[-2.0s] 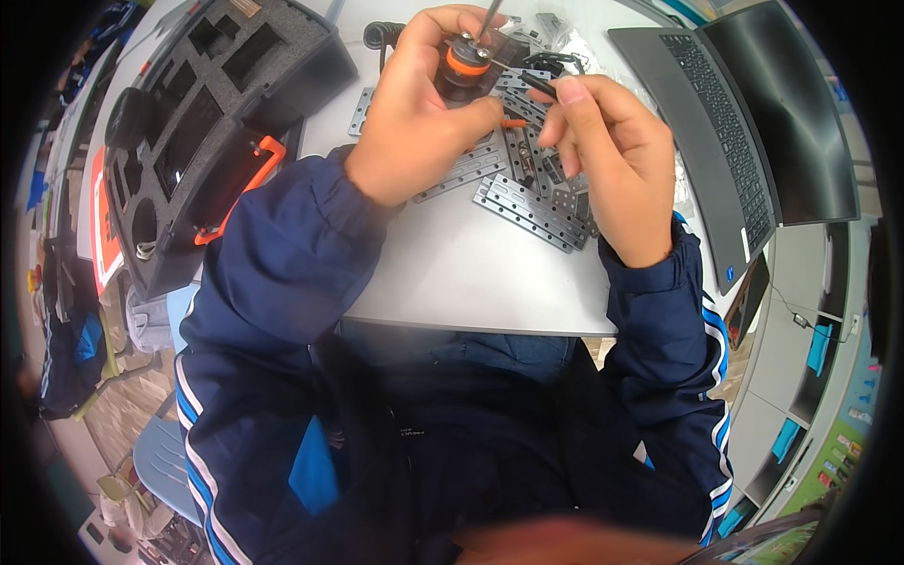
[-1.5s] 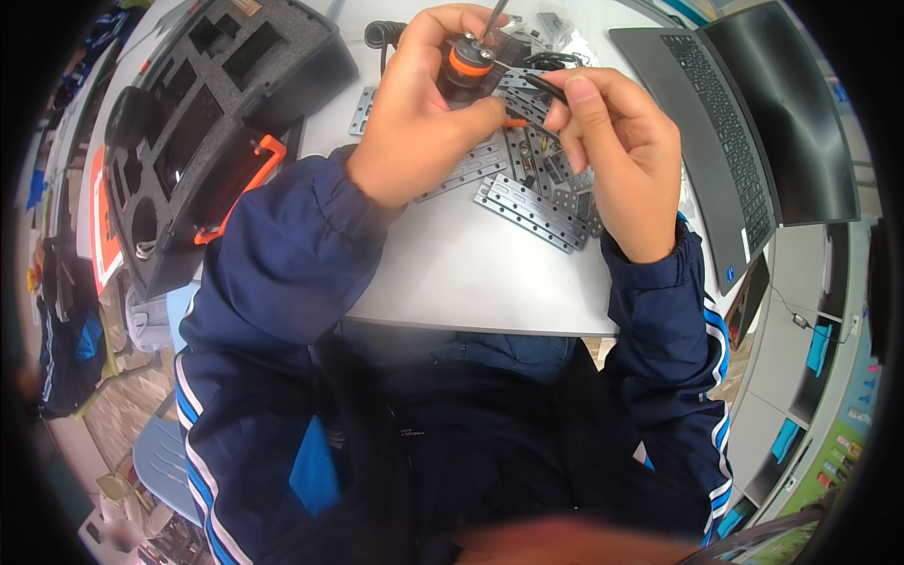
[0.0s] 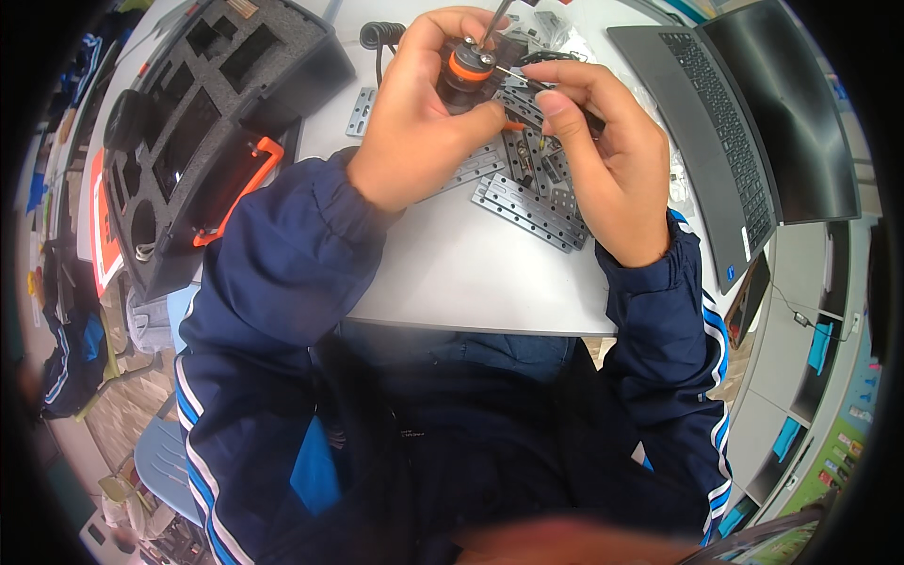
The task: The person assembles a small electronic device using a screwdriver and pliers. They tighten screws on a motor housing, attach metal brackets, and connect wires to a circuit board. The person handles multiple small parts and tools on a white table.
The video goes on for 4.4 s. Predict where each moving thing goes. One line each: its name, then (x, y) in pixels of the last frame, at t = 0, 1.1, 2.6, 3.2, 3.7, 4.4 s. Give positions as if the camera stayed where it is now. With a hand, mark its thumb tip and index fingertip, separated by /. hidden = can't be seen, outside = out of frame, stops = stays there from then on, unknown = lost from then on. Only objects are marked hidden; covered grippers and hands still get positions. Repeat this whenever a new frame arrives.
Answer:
small black screwdriver: (557, 97) (561, 111) (564, 112) (565, 117) (566, 116) (558, 105)
left hand: (497, 109)/(477, 37) (497, 120)/(494, 48) (502, 120)/(497, 54) (503, 122)/(498, 56) (503, 122)/(499, 54) (502, 109)/(487, 41)
right hand: (537, 109)/(534, 84) (537, 104)/(531, 76) (541, 110)/(533, 91) (542, 115)/(545, 97) (542, 108)/(552, 86) (531, 107)/(546, 108)

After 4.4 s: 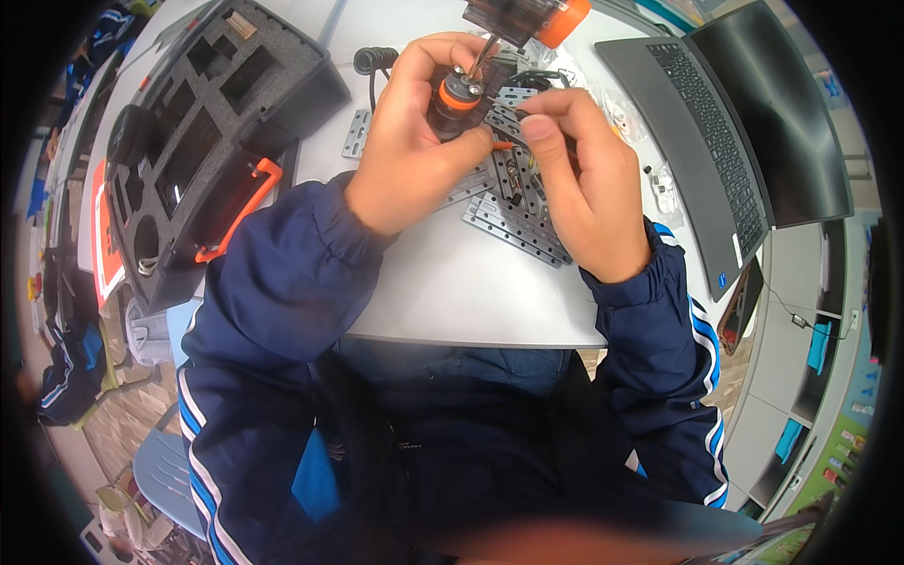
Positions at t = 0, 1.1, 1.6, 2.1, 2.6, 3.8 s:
right hand: (518, 128)/(533, 128) (522, 129)/(535, 133) (530, 136)/(550, 125) (534, 131)/(517, 98) (548, 135)/(504, 99) (533, 131)/(552, 122)

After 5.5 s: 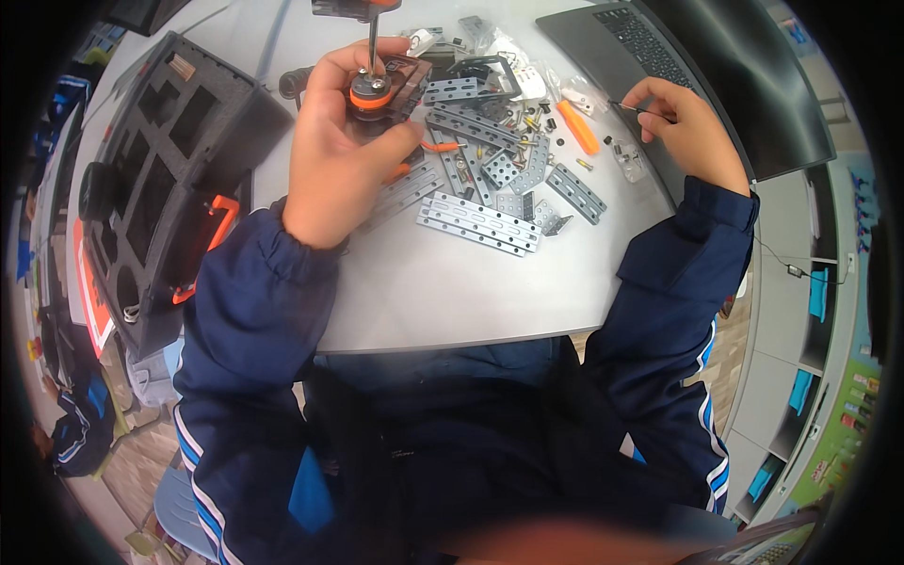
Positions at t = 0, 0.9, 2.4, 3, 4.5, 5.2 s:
small black screwdriver: (643, 110) (630, 113) (632, 94) (649, 83) (653, 71) (597, 86)
right hand: (639, 119)/(625, 107) (632, 119)/(611, 109) (629, 89)/(617, 86) (624, 63)/(632, 65) (621, 54)/(633, 60) (634, 123)/(524, 104)

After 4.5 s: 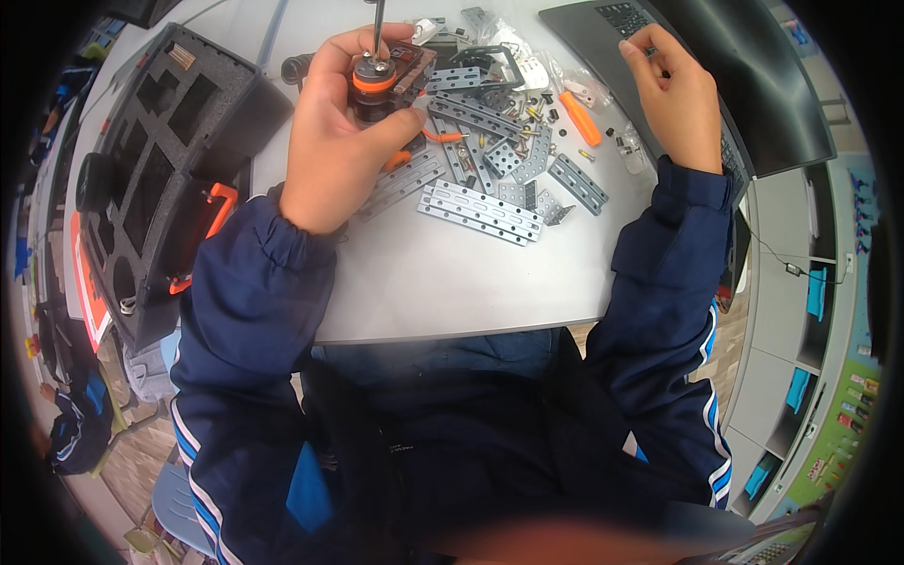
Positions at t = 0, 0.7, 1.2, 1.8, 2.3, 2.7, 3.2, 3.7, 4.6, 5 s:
two black and orange servo motors joined by a metal shaft: (376, 59) (378, 63) (360, 73) (364, 90) (352, 91) (350, 90) (352, 88) (376, 83) (323, 44) (319, 43)
small black screwdriver: (655, 65) (602, 76) (553, 109) (480, 109) (463, 109) (460, 113) (457, 113) (495, 75) (489, 79) (486, 83)
left hand: (419, 110)/(395, 44) (420, 122)/(403, 51) (427, 101)/(398, 57) (437, 86)/(441, 78) (421, 73)/(420, 71) (420, 70)/(419, 72) (420, 68)/(419, 70) (444, 92)/(439, 60) (338, 32)/(350, 30) (333, 33)/(350, 27)
right hand: (624, 48)/(636, 54) (640, 112)/(529, 93) (569, 85)/(513, 97) (479, 99)/(469, 100) (459, 130)/(463, 155) (457, 133)/(478, 145) (457, 134)/(465, 156) (503, 87)/(507, 109) (490, 94)/(500, 109) (488, 96)/(496, 109)

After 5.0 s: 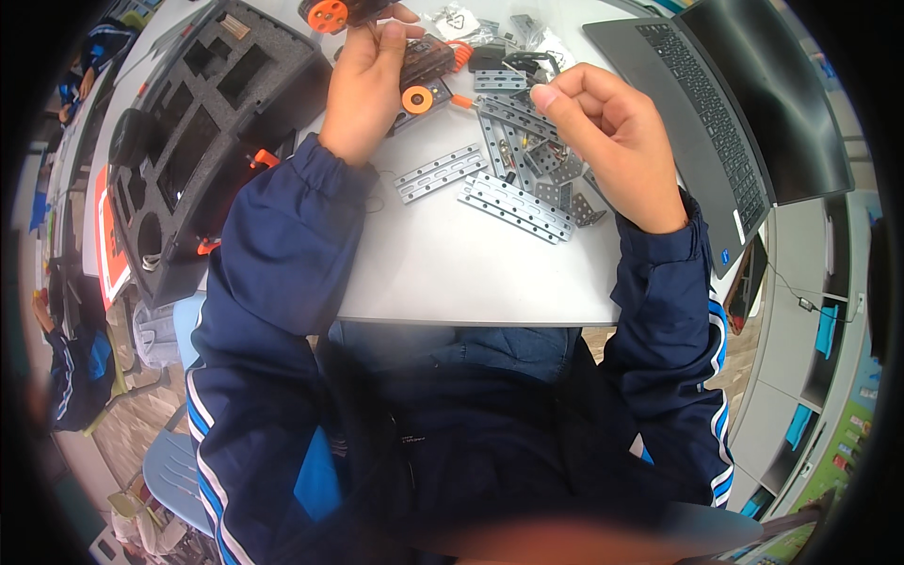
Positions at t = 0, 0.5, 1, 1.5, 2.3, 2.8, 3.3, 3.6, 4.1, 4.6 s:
two black and orange servo motors joined by a metal shaft: (373, 31) (357, 35) (350, 51) (354, 54) (362, 46) stops
small black screwdriver: (534, 86) (533, 89) (534, 90) (537, 90) (554, 86) (553, 108) (567, 92) (560, 95) (556, 117) (554, 116)
left hand: (388, 23)/(404, 21) (378, 24)/(392, 21) (365, 37)/(373, 24) (385, 58)/(359, 40) (496, 89)/(490, 78) (478, 111)/(487, 109) (488, 127)/(484, 113) (493, 115)/(487, 81) (506, 139)/(493, 136) (512, 140)/(505, 139)
right hand: (535, 99)/(540, 112) (530, 102)/(539, 114) (534, 105)/(543, 116) (533, 109)/(539, 117) (550, 95)/(545, 103) (554, 112)/(555, 107) (573, 93)/(571, 98) (573, 95)/(569, 99) (560, 113)/(557, 109) (563, 108)/(560, 104)

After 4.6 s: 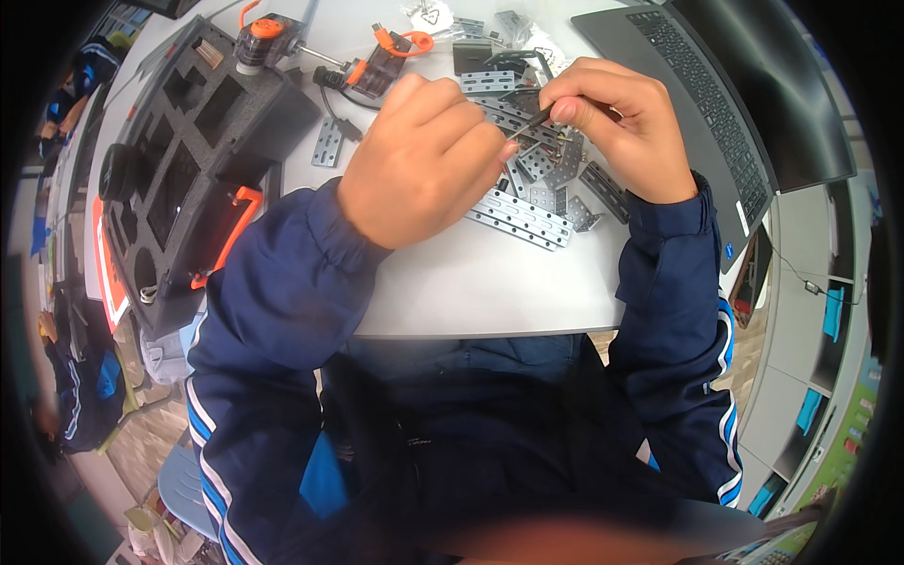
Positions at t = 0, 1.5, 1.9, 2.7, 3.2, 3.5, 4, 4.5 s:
small black screwdriver: (541, 117) (588, 143) (604, 125) (712, 90) (689, 90) (644, 115) (654, 98) (649, 84)
left hand: (497, 148)/(489, 148) (485, 133)/(519, 153) (510, 164)/(528, 184) (489, 134)/(501, 116) (483, 135)/(491, 111) (483, 136)/(494, 111) (402, 105)/(398, 83) (355, 127)/(320, 99)
right hand: (550, 108)/(547, 103) (507, 145)/(491, 116) (527, 128)/(525, 119) (671, 78)/(679, 86) (638, 83)/(640, 86) (609, 138)/(617, 132) (614, 96)/(623, 105) (605, 83)/(614, 82)

